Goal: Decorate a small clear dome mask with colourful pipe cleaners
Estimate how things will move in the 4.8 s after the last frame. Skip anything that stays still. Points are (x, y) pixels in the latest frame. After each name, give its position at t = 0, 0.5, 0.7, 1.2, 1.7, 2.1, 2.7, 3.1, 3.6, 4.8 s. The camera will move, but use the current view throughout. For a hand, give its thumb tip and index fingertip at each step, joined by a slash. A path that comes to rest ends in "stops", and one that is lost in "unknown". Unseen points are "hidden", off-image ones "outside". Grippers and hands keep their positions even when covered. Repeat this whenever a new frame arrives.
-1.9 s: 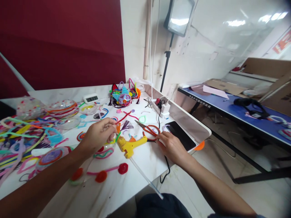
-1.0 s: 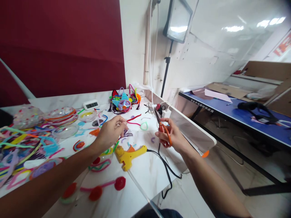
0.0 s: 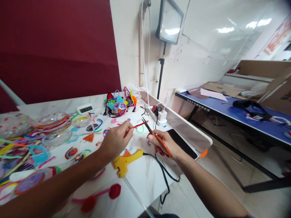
orange-handled scissors: (156, 138) (158, 133) (159, 129) (157, 134) (155, 131) (157, 130) (163, 128) (173, 131) (175, 140) (155, 147)
red pipe cleaner: (140, 124) (144, 119) (144, 117) (144, 116) (148, 117) (148, 118) (145, 122) (148, 124) (145, 136) (145, 136)
left hand: (132, 129)/(131, 132) (137, 122)/(137, 124) (138, 120)/(138, 122) (140, 119)/(140, 121) (143, 120)/(143, 122) (147, 119)/(146, 121) (146, 123)/(147, 120) (147, 126)/(146, 120) (141, 120)/(145, 119) (153, 133)/(151, 136)
right hand: (146, 138)/(151, 141) (149, 128)/(157, 135) (151, 125)/(157, 132) (145, 133)/(154, 137) (144, 129)/(151, 135) (148, 126)/(156, 132) (154, 124)/(158, 132) (163, 128)/(170, 135) (166, 139)/(175, 145) (158, 149)/(157, 146)

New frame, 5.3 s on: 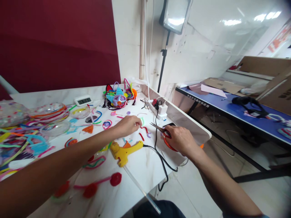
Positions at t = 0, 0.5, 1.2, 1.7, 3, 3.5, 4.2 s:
orange-handled scissors: (165, 133) (159, 132) (158, 134) (157, 137) stops
clear dome mask with yellow eyes and red nose: (95, 160) (95, 160) (95, 160) (95, 160) (92, 159) (93, 158) (83, 155)
short red pipe cleaner piece: (141, 136) (132, 131) (117, 122) (100, 116) (109, 139) (110, 145) (106, 145)
right hand: (164, 135)/(165, 133) (159, 133)/(160, 129) (121, 122)/(122, 124) (103, 114)/(102, 118) (107, 145)/(111, 144) (109, 152)/(114, 151) (103, 149)/(110, 147)

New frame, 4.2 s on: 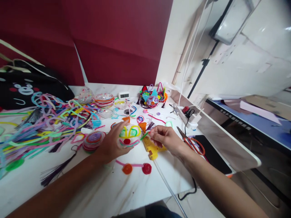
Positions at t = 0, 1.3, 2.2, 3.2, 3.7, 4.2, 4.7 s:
clear dome mask with yellow eyes and red nose: (129, 136) (128, 139) (126, 139) (126, 140) (127, 141) (127, 142) (124, 141)
short red pipe cleaner piece: (149, 134) (137, 133) (135, 134) (133, 134) (134, 135) hidden hidden
left hand: (131, 145)/(129, 122) (129, 145)/(132, 134) (130, 145)/(129, 134) (130, 146)/(128, 134) (131, 148)/(129, 136) (130, 146)/(129, 135) (127, 145)/(126, 135)
right hand: (149, 136)/(151, 137) (139, 136)/(139, 137) (136, 136)/(133, 133) (136, 137)/(132, 136) (135, 138)/(134, 137) (135, 138)/(133, 135) (133, 141)/(134, 131)

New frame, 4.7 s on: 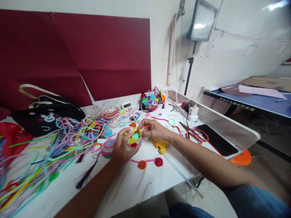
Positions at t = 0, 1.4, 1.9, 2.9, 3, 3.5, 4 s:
clear dome mask with yellow eyes and red nose: (134, 139) (138, 144) (138, 144) (134, 142) (134, 142) (133, 140) (132, 140)
left hand: (138, 143)/(134, 134) (136, 140)/(134, 134) (136, 142)/(137, 136) (134, 140)/(130, 131) (134, 140)/(130, 131) (133, 139)/(129, 130) (132, 138)/(130, 128)
right hand: (141, 137)/(140, 129) (144, 143)/(136, 129) (144, 143)/(135, 130) (139, 137)/(136, 138) (138, 137)/(136, 138) (135, 137)/(136, 132) (133, 136)/(135, 130)

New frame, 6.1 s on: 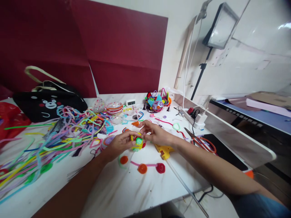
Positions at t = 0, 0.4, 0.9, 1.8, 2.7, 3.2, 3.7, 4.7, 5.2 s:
yellow hot glue gun: (164, 151) (164, 151) (164, 151) (164, 148) (171, 131) (170, 128) (172, 122) (162, 141) (162, 141)
short green pipe cleaner piece: hidden hidden hidden (155, 138) (157, 127) (157, 124) (159, 118) (144, 151) (144, 151)
right hand: (142, 139)/(140, 129) (142, 140)/(140, 130) (141, 140)/(139, 131) (178, 153)/(170, 150) (171, 140)/(170, 139) (170, 134)/(165, 134) (169, 129)/(166, 131) (162, 149)/(161, 152) (162, 150)/(160, 151)

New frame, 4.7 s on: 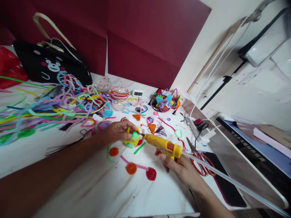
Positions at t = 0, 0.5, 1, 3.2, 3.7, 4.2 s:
left hand: (132, 137)/(135, 131) (133, 136)/(135, 131) (134, 137)/(136, 132) (135, 138)/(137, 124) (136, 138)/(136, 122) (135, 138)/(137, 121)

